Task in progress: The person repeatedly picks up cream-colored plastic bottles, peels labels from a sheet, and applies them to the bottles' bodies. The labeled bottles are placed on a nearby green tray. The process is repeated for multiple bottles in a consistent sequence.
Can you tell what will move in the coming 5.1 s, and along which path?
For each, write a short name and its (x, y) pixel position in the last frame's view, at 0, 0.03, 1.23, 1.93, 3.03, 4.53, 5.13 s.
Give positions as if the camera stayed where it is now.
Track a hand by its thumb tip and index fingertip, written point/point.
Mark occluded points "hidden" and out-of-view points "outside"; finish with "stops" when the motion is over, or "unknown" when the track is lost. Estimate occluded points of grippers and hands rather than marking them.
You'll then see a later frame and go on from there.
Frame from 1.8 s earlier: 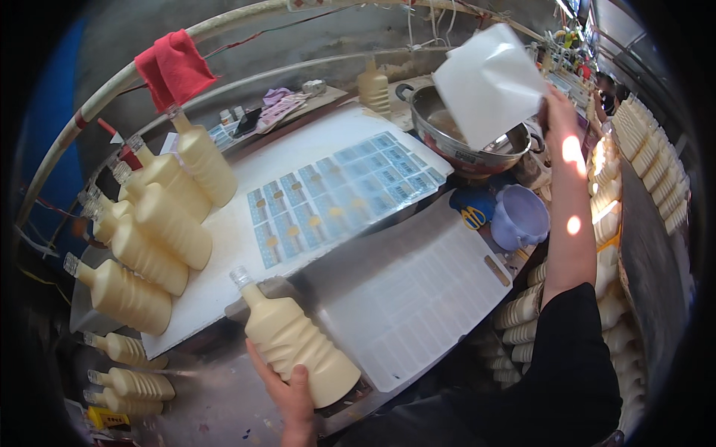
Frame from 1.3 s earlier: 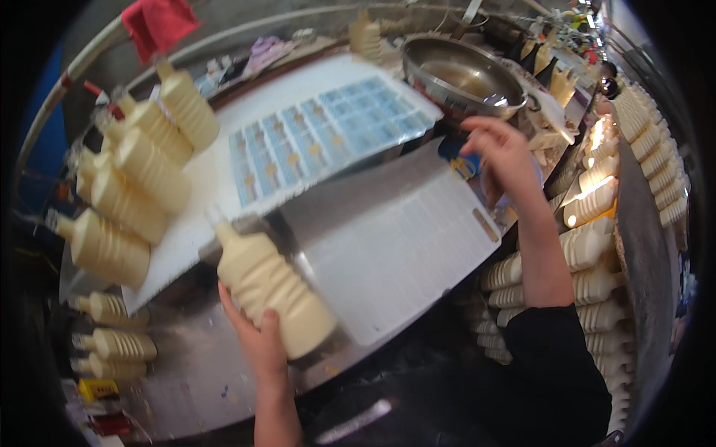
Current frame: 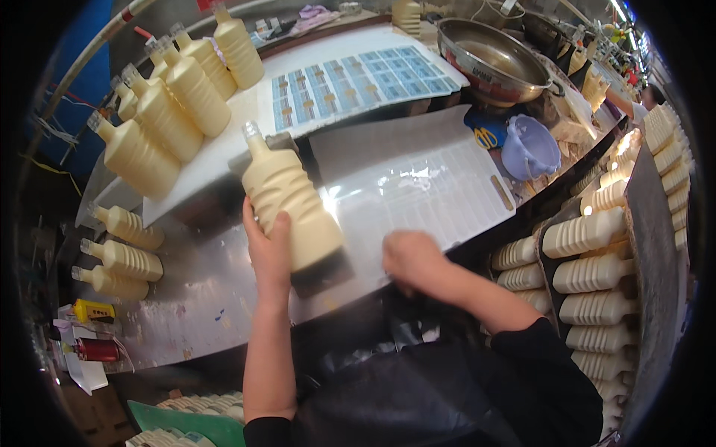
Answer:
large translucent white cover sheet: (414, 188) (414, 188) (413, 187) (417, 171) (436, 162) (509, 92) (388, 150)
brown scraper card: (405, 287) (410, 277) hidden (425, 242) (425, 237) (576, 152) (471, 165)
left hand: (282, 214)/(249, 198) (282, 212)/(250, 198) (279, 214)/(251, 197) (319, 260)/(306, 242) (373, 297)/(380, 283) (410, 274)/(394, 220) (362, 139)/(363, 122)
right hand: (394, 262)/(397, 268) (399, 251)/(401, 255) (375, 290)/(378, 287) (413, 203)/(418, 201) (406, 198)/(419, 191) (571, 92)/(566, 84) (431, 121)/(423, 129)

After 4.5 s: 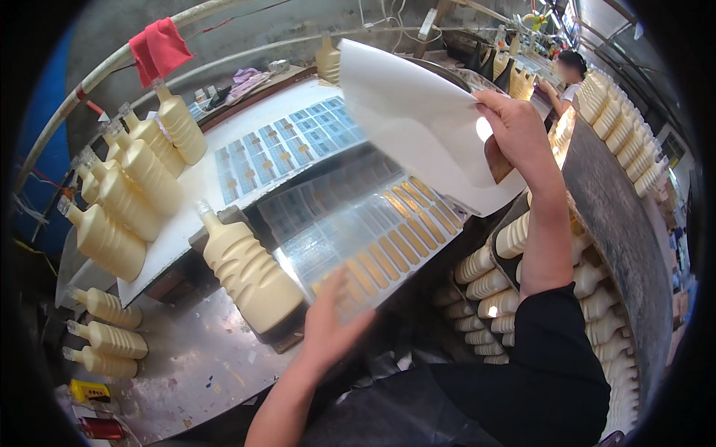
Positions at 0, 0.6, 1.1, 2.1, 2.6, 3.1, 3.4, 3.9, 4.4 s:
large translucent white cover sheet: (425, 125) (328, 205) (320, 185) (462, 51) (487, 106) hidden hidden hidden hidden
brown scraper card: (498, 160) (403, 201) hidden hidden hidden hidden hidden hidden hidden
left hand: (370, 311)/(344, 267) (299, 203)/(299, 185) (288, 209)/(288, 183) (171, 272)/(172, 251) (165, 275)/(164, 260) (141, 299)/(142, 288) (167, 323)/(164, 314) (232, 304)/(199, 289) (253, 300)/(214, 288)
right hand: (482, 108)/(477, 100) (358, 172)/(354, 179) (336, 175)/(320, 175) (510, 51)/(502, 53) (497, 96)/(501, 96) (486, 132)/(488, 127) (506, 98)/(506, 96) (448, 75)/(446, 77) (389, 72)/(404, 80)

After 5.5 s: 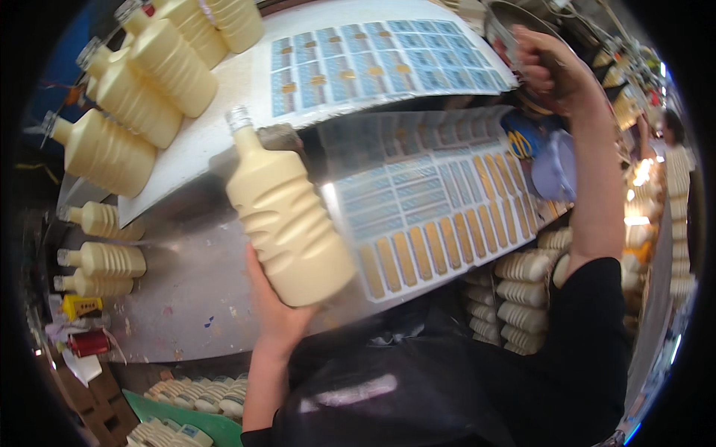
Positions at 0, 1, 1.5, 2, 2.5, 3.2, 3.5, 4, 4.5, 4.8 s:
brown scraper card: (545, 87) (523, 241) (426, 263) (362, 286) (383, 273) (444, 212) (434, 182) (426, 188) (416, 196) (335, 260)
blue patterned label strip: hidden hidden hidden hidden hidden hidden hidden hidden (405, 157) (252, 209)
left hand: (330, 295)/(251, 242) (327, 275)/(262, 230) (323, 293)/(250, 236) (293, 242)/(226, 194) (295, 249)/(227, 205) (300, 254)/(240, 212) (300, 256)/(243, 218) (298, 268)/(240, 225) (288, 252)/(241, 213) (268, 233)/(235, 198)
right hand: (513, 28)/(527, 50) (492, 189)/(497, 208) (381, 222)/(378, 208) (307, 254)/(314, 197) (347, 227)/(343, 199) (434, 169)/(434, 156) (420, 141)/(418, 126) (403, 136)/(409, 135) (398, 153)/(397, 152) (275, 192)/(276, 198)

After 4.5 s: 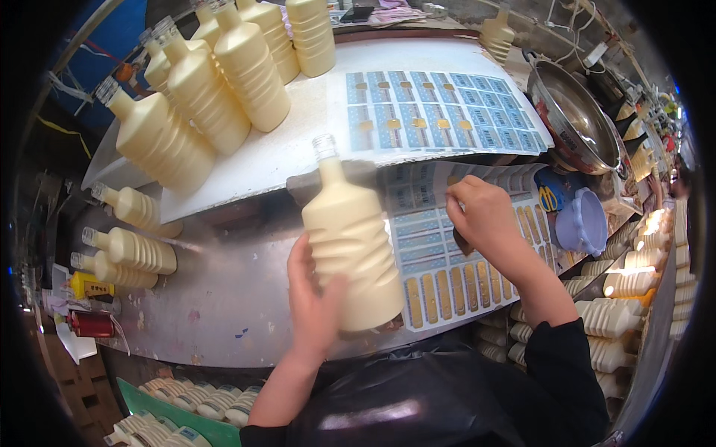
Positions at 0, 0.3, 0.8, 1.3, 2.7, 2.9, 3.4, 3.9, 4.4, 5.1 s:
brown scraper card: (463, 239) (412, 288) (396, 275) (393, 273) (405, 263) (405, 265) (402, 267) (411, 280) (400, 298) (406, 263)
blue patterned label strip: (458, 203) (337, 234) (345, 218) (343, 220) (345, 222) (345, 222) (343, 223) (342, 222) (333, 226) (339, 221)
left hand: (347, 277)/(303, 234) (333, 257)/(300, 219) (323, 220)/(317, 207) (315, 219)/(312, 204) (307, 222)/(307, 204) (310, 224)/(309, 206) (313, 224)/(307, 207) (351, 265)/(293, 216) (341, 270)/(302, 219) (308, 232)/(293, 208)
right hand: (453, 199)/(451, 198) (365, 223)/(361, 228) (368, 212)/(362, 216) (368, 215)/(366, 217) (381, 200)/(374, 198) (376, 203)/(367, 196) (368, 209)/(363, 198) (385, 222)/(371, 207) (383, 242)/(377, 211) (371, 205)/(372, 201)

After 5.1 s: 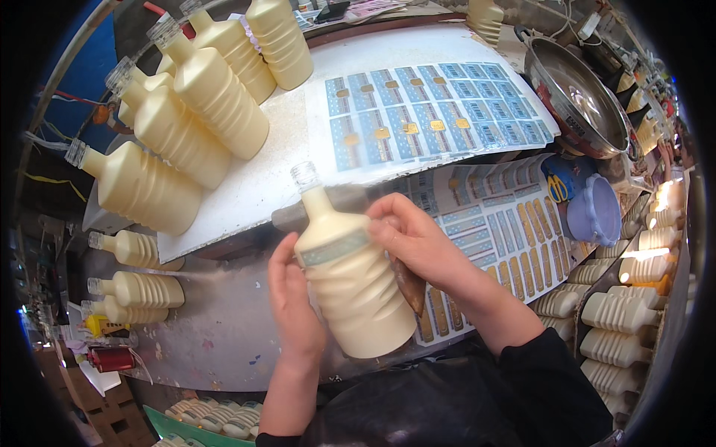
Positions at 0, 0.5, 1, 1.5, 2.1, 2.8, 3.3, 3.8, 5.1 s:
brown scraper card: (409, 285) (404, 290) (416, 296) (412, 313) (423, 294) (411, 283) (411, 286) (411, 285) (408, 225)
blue patterned label strip: (335, 248) (337, 248) (334, 249) (337, 246) (349, 242) (342, 246) stops
left hand: (303, 265)/(286, 237) (293, 250)/(299, 238) (300, 267)/(288, 240) (343, 288)/(304, 247) (349, 277)/(304, 243) (304, 249)/(302, 233) unknown
right hand: (366, 229)/(368, 221) (357, 233)/(369, 222) (385, 232)/(372, 223) (391, 252)/(375, 228) (398, 235)/(387, 218) (368, 225)/(359, 216) (365, 229)/(360, 219) (364, 229)/(360, 218) (404, 191)/(383, 183)

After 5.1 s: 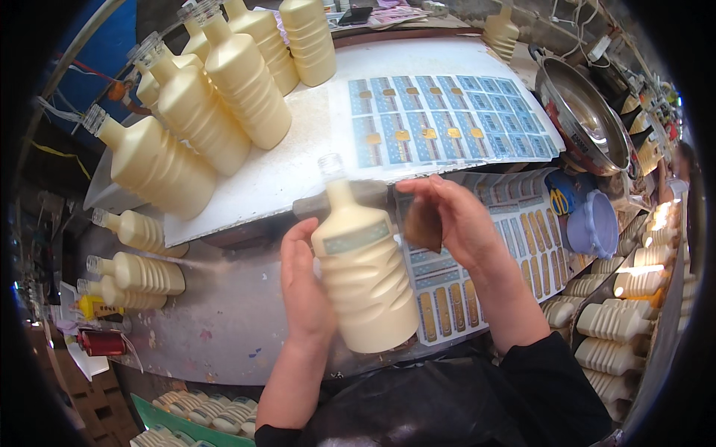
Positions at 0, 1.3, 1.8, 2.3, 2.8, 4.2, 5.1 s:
cream ribbed bottle: (362, 274) (362, 273) (363, 264) (368, 275) (364, 276) (372, 287) (367, 270)
brown scraper card: (423, 223) (341, 250) (355, 222) (366, 199) (354, 201) (316, 200) (390, 188)
blue patterned label strip: (357, 238) (370, 232) (365, 233) (349, 239) (345, 243) hidden (361, 235)
left hand: (298, 238)/(314, 223) (311, 246)/(313, 229) (288, 248)/(319, 226) (356, 245)/(325, 227) (316, 233)/(324, 226) (389, 285)/(323, 245) (383, 293)/(321, 234)
right hand: (422, 191)/(401, 182) (362, 286)/(346, 262) (327, 290)/(322, 280) (375, 196)/(369, 162) (363, 199)/(359, 169) (326, 206)/(324, 181) (399, 190)/(394, 162)

